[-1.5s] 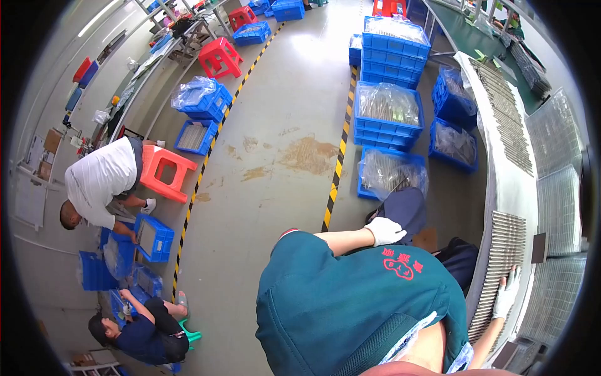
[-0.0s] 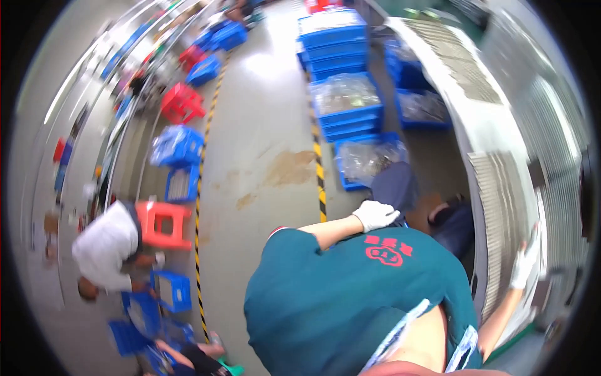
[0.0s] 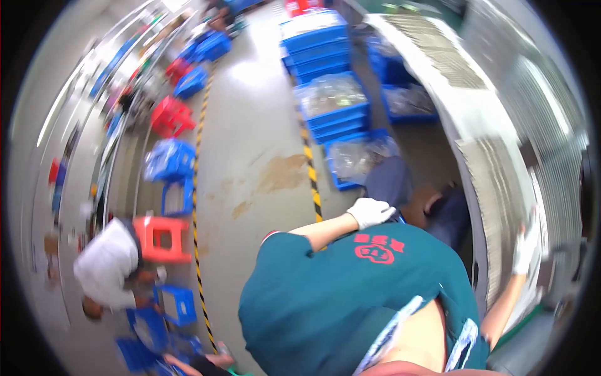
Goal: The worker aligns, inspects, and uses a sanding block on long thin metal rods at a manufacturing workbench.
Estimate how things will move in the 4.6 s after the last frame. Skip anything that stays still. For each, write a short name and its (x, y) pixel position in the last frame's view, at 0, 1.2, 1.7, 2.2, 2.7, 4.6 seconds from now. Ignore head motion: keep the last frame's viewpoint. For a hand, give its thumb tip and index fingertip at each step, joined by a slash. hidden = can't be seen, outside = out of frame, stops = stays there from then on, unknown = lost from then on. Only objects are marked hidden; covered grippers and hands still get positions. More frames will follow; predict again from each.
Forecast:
small bunch of metal rods: hidden (455, 132) (468, 130) (473, 103) stops
left hand: (389, 215)/(388, 213) (465, 133)/(466, 115) (464, 132)/(467, 120) (472, 107)/(475, 99) (479, 114)/(486, 106) (479, 168)/(489, 152)
right hand: (522, 223)/(534, 209) (493, 234)/(509, 217) (496, 239)/(509, 221) (497, 244)/(509, 227) (493, 246)/(508, 231) (477, 237)/(491, 218)

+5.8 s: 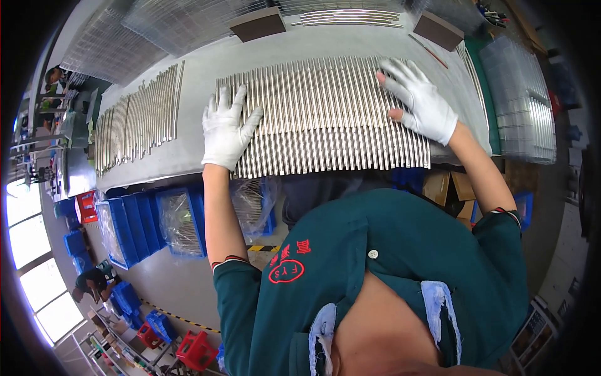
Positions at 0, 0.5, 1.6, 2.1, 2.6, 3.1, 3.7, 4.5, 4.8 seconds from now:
left hand: (260, 113)/(242, 87) (252, 115)/(236, 90) (303, 133)/(284, 97) (296, 119)/(280, 81) (255, 108)/(245, 80) (256, 110)/(243, 81) (328, 159)/(320, 126) (416, 162)/(418, 166) (415, 162)/(416, 168)
right hand: (386, 125)/(373, 77) (366, 119)/(351, 82) (357, 124)/(336, 90) (358, 130)/(337, 93) (328, 137)/(304, 107) (398, 121)/(385, 80) (363, 119)/(346, 82) (416, 126)/(405, 103) (413, 128)/(406, 105)

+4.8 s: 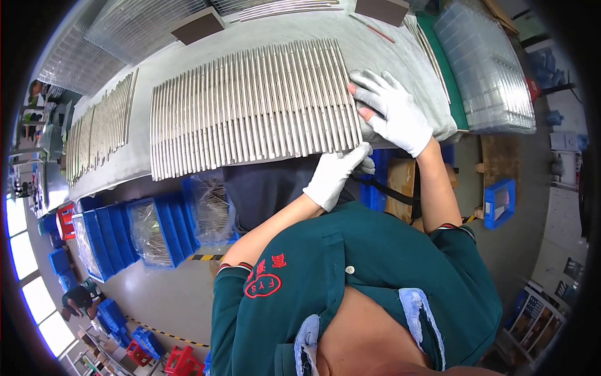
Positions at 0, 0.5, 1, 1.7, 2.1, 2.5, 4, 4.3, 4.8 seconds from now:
brown sanding block: (198, 26) (198, 26) (198, 26) (250, 34) (251, 8) (202, 35) stops
brown sanding block: (380, 10) (380, 10) (380, 10) (380, 10) (380, 10) (380, 10) (388, 82) (377, 100) (375, 107)
left hand: (365, 145)/(369, 153) (367, 163)/(373, 163) (346, 167)/(353, 167) (345, 172)/(353, 172) (341, 171)/(348, 170) (335, 170)/(343, 167) (363, 149)/(374, 162) (366, 151)/(372, 172) (367, 149)/(372, 171)
right hand: (360, 109)/(351, 86) (367, 90)/(358, 61) outside (282, 19)/(268, 8) (272, 15)/outside (217, 32)/(208, 6) (388, 109)/(397, 62) (391, 135)/(369, 86) (393, 147)/(362, 110)

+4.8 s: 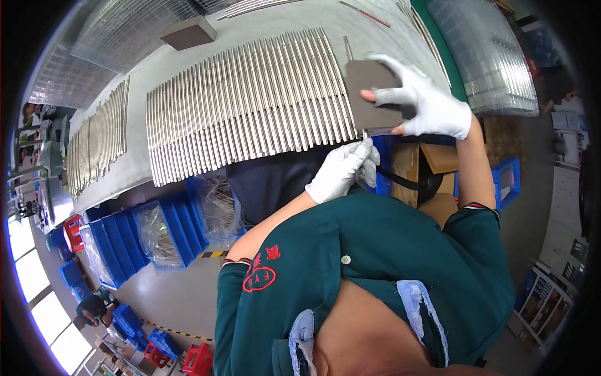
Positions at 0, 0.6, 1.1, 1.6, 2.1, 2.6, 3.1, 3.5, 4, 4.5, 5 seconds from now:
brown sanding block: (375, 95) (385, 92) (380, 99) (396, 98) (406, 45) stops
single thin metal rod: (357, 90) (358, 89) (361, 93) (358, 90) (350, 92) (342, 84) (324, 83) (342, 81) (345, 83) stops
left hand: (369, 138)/(375, 160) (368, 141)/(377, 163) (371, 144)/(377, 167) (366, 142)/(376, 165) (368, 149)/(379, 160) (365, 142)/(379, 149) (338, 128)/(339, 135) (356, 133)/(355, 132) (359, 131)/(359, 135) (359, 132)/(357, 136) (353, 135)/(351, 138)
right hand: (395, 134)/(361, 99) (405, 130)/(376, 95) (401, 134)/(368, 100) (417, 127)/(384, 97) (408, 73)/(395, 30) (356, 94)/(340, 74) (343, 102)/(330, 77) (359, 97)/(343, 71) (358, 98)/(345, 77) (359, 98)/(342, 77) (360, 97)/(338, 81)

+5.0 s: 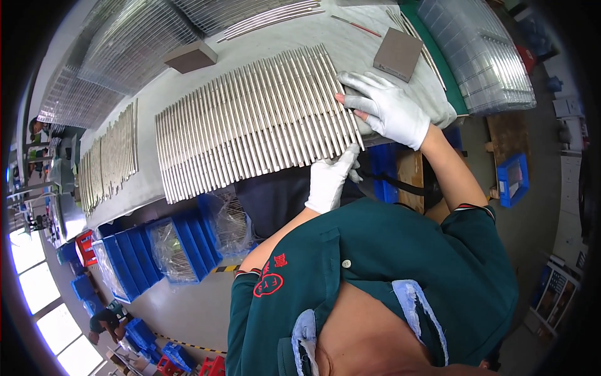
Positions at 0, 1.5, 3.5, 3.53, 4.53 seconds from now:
left hand: (354, 147)/(353, 149) (348, 149)/(346, 154) (326, 151)/(329, 166) (326, 151)/(329, 166) (314, 150)/(317, 162)
right hand: (359, 109)/(335, 96) (316, 102)/(302, 74) (315, 109)/(298, 86) (315, 109)/(298, 87) (288, 112)/(273, 83)

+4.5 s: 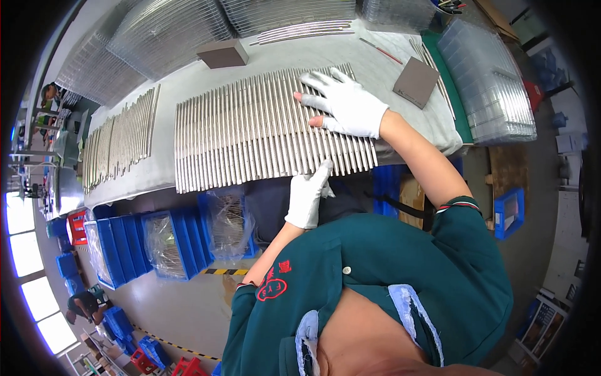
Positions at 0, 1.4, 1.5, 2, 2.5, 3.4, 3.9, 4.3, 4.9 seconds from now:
left hand: (328, 161)/(329, 173) (328, 164)/(325, 177) (324, 162)/(323, 179) (320, 160)/(321, 174) (312, 159)/(314, 179) (307, 159)/(308, 176) (301, 158)/(304, 177) (307, 167)/(309, 180) (298, 165)/(300, 180)

